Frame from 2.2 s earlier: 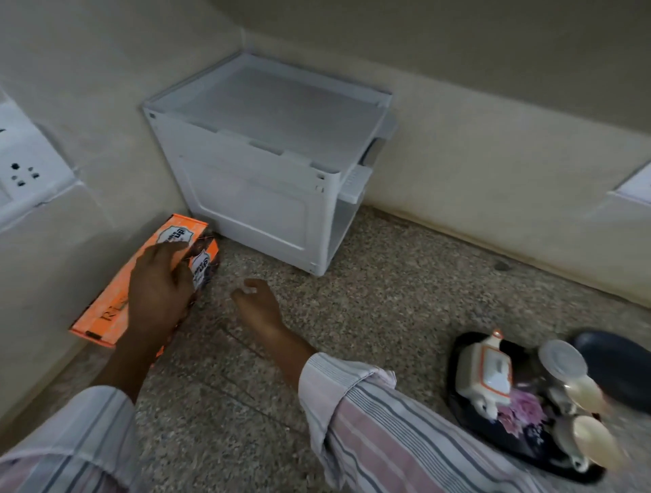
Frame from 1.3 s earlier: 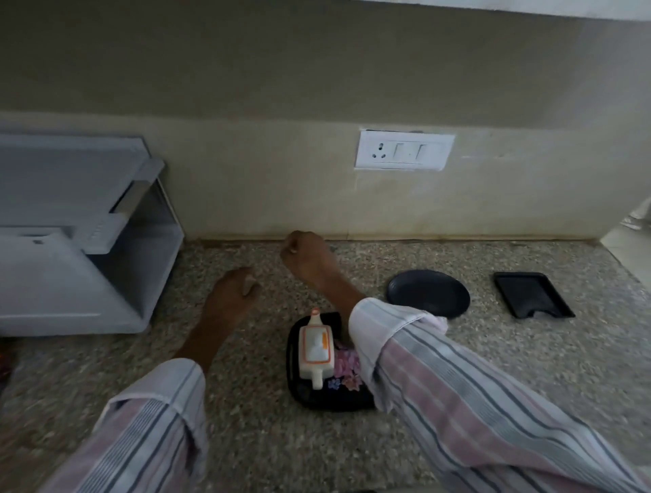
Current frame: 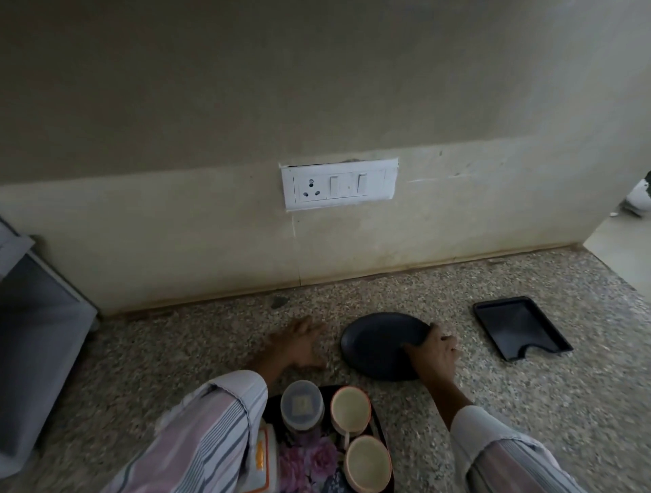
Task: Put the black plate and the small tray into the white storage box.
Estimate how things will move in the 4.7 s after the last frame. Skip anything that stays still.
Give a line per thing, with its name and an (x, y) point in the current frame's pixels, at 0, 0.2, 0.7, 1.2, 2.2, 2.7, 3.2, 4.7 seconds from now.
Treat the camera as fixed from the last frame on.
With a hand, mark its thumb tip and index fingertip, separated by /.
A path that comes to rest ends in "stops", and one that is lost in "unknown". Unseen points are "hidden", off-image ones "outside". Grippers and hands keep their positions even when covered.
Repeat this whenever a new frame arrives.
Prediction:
round black plate: (387, 346) (376, 340) (347, 323) (203, 321) (15, 381) (21, 378) outside outside
left hand: (325, 365)/(323, 322) (325, 364)/(319, 319) (296, 350)/(290, 315) (108, 324)/(99, 285) outside outside outside (451, 323)/(432, 303)
right hand: (403, 346)/(432, 330) (396, 337)/(414, 330) (385, 315)/(382, 299) (247, 301)/(246, 285) (65, 357)/(78, 345) (27, 351)/(57, 344) (144, 334)/(152, 328) (465, 327)/(456, 318)

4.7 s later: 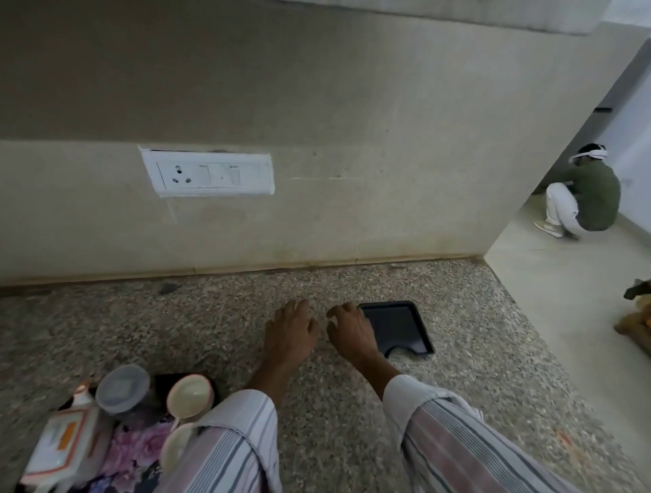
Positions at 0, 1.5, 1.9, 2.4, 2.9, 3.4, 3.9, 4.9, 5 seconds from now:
small black notched tray: (395, 327) (371, 328) (318, 308) (206, 293) (31, 292) outside outside hidden hidden
left hand: (314, 320)/(305, 300) (337, 337)/(329, 316) (258, 306)/(259, 291) (74, 276)/(86, 254) outside outside outside outside outside
right hand: (331, 324)/(329, 316) (397, 319)/(397, 300) (345, 301)/(347, 281) (230, 289)/(234, 267) (61, 279)/(72, 253) outside outside outside outside

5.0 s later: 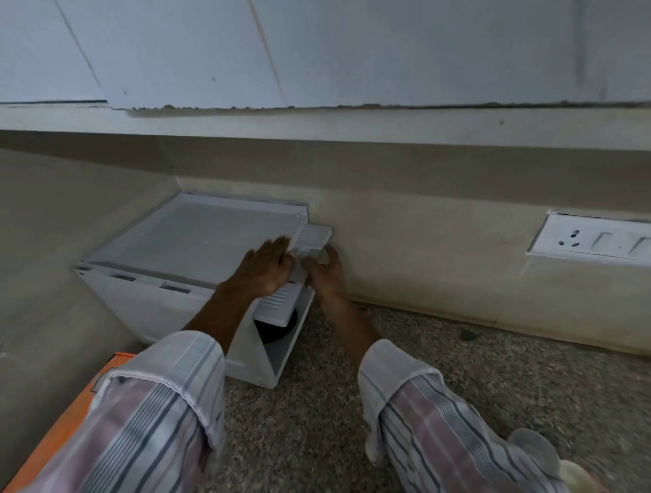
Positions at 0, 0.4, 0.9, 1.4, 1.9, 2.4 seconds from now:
white storage box's ribbed door: (294, 274) (322, 286) (305, 303) (288, 311) (284, 308) (284, 306)
right hand: (301, 260)/(308, 246) (362, 272)/(367, 262) (340, 306)/(337, 311) (309, 292)/(303, 301) (292, 309)/(290, 308) (283, 319)/(291, 313)

